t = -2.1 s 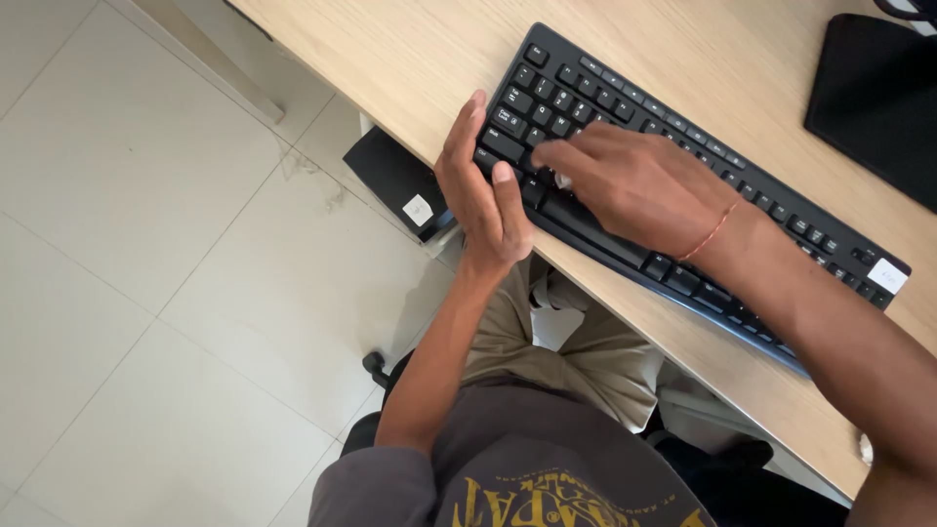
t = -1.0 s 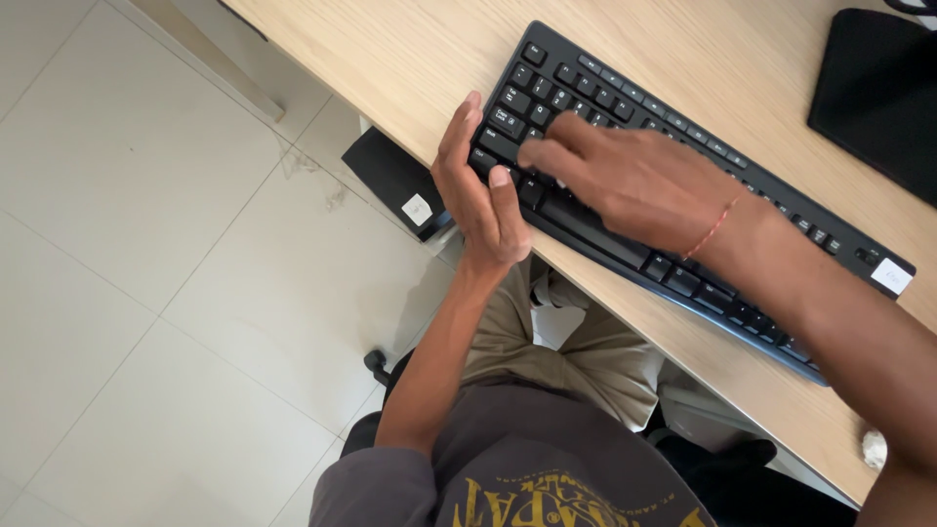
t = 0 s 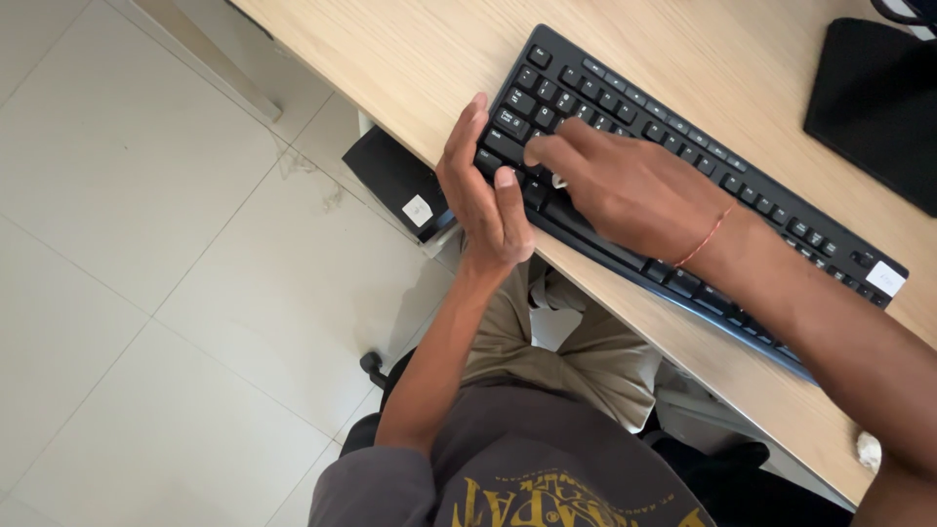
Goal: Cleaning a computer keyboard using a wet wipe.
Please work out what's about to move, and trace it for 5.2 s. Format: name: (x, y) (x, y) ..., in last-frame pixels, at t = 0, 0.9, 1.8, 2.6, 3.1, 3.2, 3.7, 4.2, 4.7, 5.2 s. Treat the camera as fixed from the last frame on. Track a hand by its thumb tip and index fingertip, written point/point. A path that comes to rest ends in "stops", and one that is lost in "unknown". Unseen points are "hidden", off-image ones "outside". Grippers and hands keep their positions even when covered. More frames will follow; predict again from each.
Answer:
white wet wipe: (558, 181) (545, 161) (548, 152) (555, 185) (551, 209) (556, 211) (540, 154) (531, 168) (534, 157) (547, 119)
left hand: (501, 168)/(480, 114) (499, 177)/(482, 119) (491, 188)/(477, 123) (497, 188)/(485, 121) (497, 186)/(485, 123) (499, 189)/(485, 124) (498, 188)/(484, 124) stops
right hand: (576, 186)/(537, 149) (555, 173)/(516, 121) (564, 161)/(520, 111) (533, 171)/(522, 133) (532, 172)/(522, 146) (540, 184)/(535, 165) (559, 153)/(534, 146) (562, 165)/(508, 144) (568, 141)/(514, 122) (576, 108)/(551, 101)

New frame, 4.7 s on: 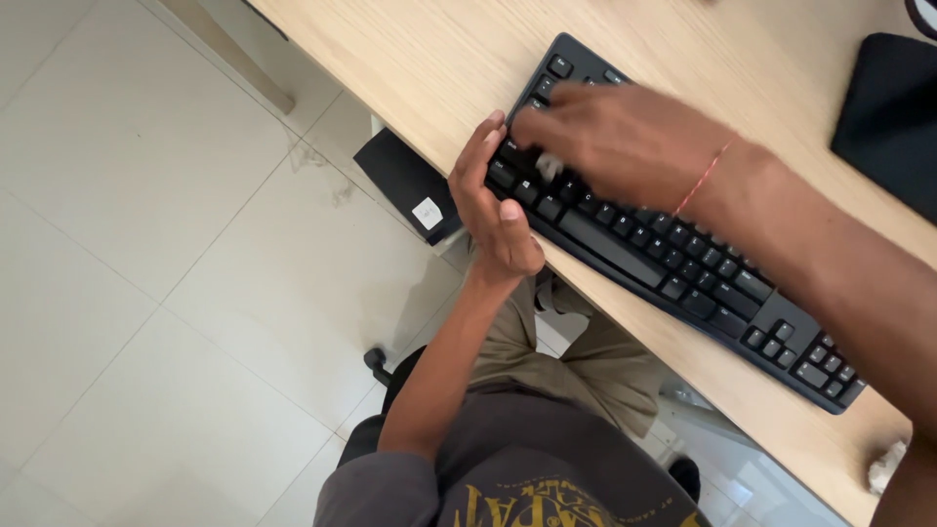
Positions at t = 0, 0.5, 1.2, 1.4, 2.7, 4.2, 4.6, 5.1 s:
white wet wipe: (549, 165) (562, 126) (547, 157) (553, 142) hidden (524, 115) (535, 106) (539, 61)
right hand: (583, 149)/(529, 130) (592, 115)/(566, 108) (581, 154)/(546, 139) (586, 139)/(565, 127) (519, 144)/(514, 128) (526, 129)/(505, 98) (525, 122)/(511, 64) (562, 59)/(499, 22)

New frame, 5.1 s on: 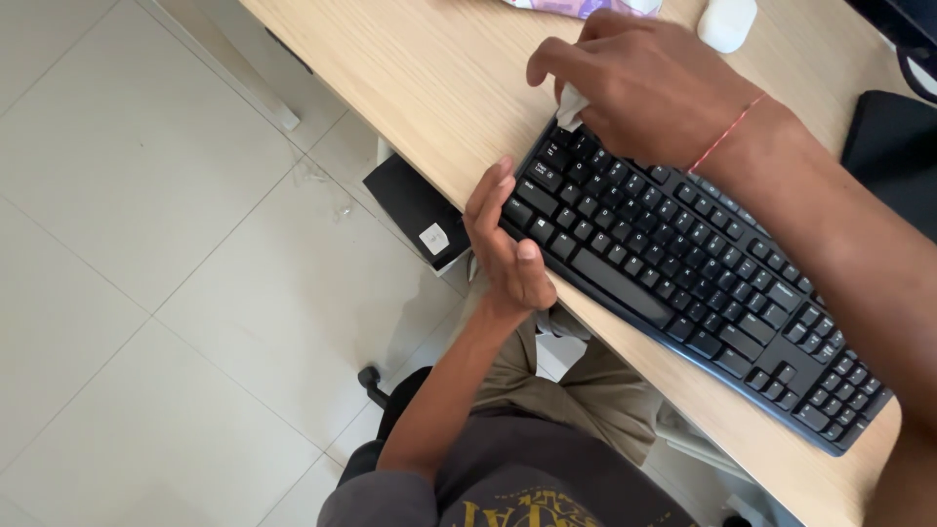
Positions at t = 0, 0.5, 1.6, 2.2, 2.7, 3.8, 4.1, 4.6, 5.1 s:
white wet wipe: (571, 107) (546, 128) (521, 192) (544, 192) (536, 182) (632, 276) (613, 255) (674, 308) hidden
left hand: (526, 242)/(507, 179) (520, 242)/(501, 177) (515, 246)/(479, 190) (519, 241)/(488, 185) (518, 239)/(485, 184) (515, 238)/(486, 180) (516, 233)/(486, 176) (524, 233)/(498, 172) (536, 240)/(510, 176)
right hand: (592, 106)/(536, 70) (581, 114)/(503, 86) (539, 200)/(530, 187) (554, 210)/(550, 183) (542, 194)/(535, 166) (633, 276)/(627, 234) (612, 252)/(599, 207) (683, 309)/(680, 290) (709, 333)/(700, 309)

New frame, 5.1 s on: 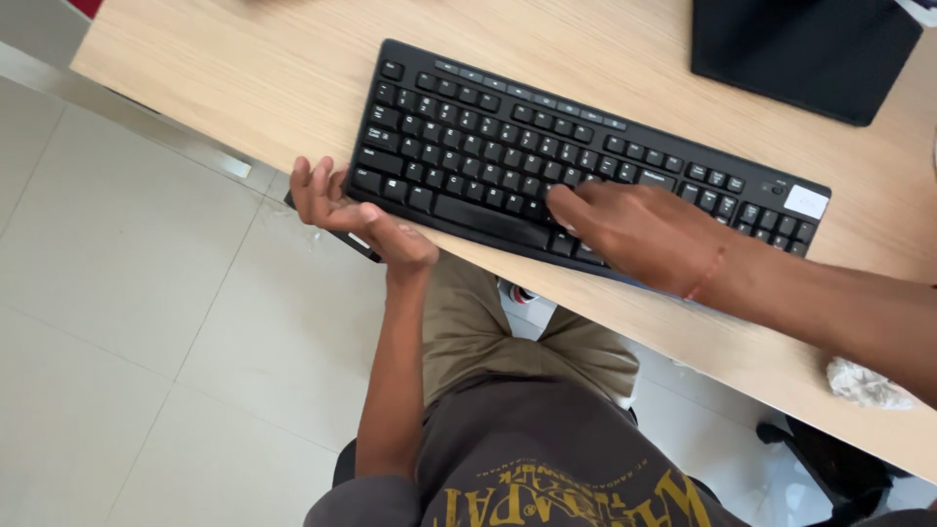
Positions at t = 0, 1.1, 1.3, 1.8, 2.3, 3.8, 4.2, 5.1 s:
white wet wipe: hidden (682, 307) (686, 325) (689, 310) (660, 230) (639, 247) (677, 210) (679, 234)
left hand: (372, 212)/(323, 164) (629, 317)/(626, 279) (681, 352)/(671, 317) (630, 315)/(648, 297) (620, 275)/(592, 186) (614, 275)/(580, 182) (613, 276)/(578, 184) (585, 259)/(569, 184)
right hand: (587, 228)/(567, 209) (693, 297)/(679, 265) (696, 313)/(688, 281) (692, 318)/(684, 301) (655, 262)/(646, 233) (665, 274)/(623, 262) (686, 239)/(658, 231) (651, 306)/(634, 285)

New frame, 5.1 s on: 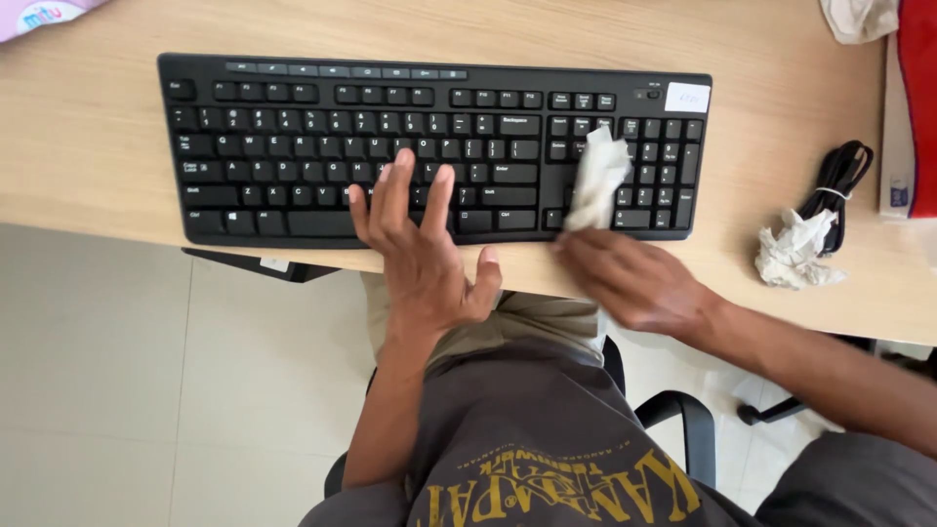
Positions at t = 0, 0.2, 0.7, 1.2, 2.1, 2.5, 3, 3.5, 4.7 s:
white wet wipe: (597, 179) (647, 185) (625, 148) (621, 122) (599, 163) (620, 148) (632, 211) (637, 264) (636, 155)
left hand: (492, 245)/(442, 173) (495, 247)/(446, 175) (502, 243)/(447, 170) (498, 242)/(446, 168) (494, 242)/(442, 168) (495, 242)/(443, 168) (530, 246)/(520, 198) (593, 266)/(581, 242) (590, 242)/(541, 162)
right hand: (589, 263)/(562, 249) (625, 269)/(616, 251) (638, 216)/(609, 202) (610, 193)/(596, 173) (612, 228)/(586, 213) (603, 209)/(582, 197) (663, 221)/(632, 194) (666, 271)/(687, 255) (636, 142)/(637, 129)

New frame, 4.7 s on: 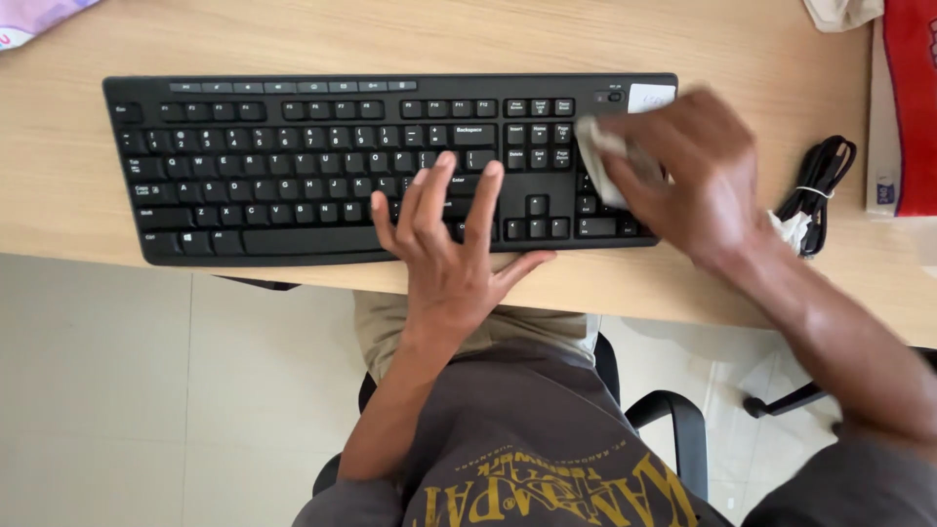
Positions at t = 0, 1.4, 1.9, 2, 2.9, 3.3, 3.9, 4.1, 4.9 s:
white wet wipe: (605, 158) (552, 183) (552, 168) (553, 166) (544, 183) (541, 183) (536, 183) (531, 173) (569, 148)
left hand: (561, 250)/(497, 173) (549, 247)/(473, 190) (539, 229)/(495, 170) (495, 177)/(495, 152) (487, 165)/(494, 146) (481, 163)/(493, 135) (475, 159)/(493, 127) (483, 154)/(493, 125) (504, 167)/(492, 126)
right hand: (605, 144)/(605, 130) (559, 199)/(550, 172) (537, 152)/(529, 128) (528, 174)/(528, 125) (538, 164)/(544, 164) (530, 177)/(531, 164) (532, 184)/(530, 160) (530, 167)/(536, 149) (556, 137)/(554, 123)

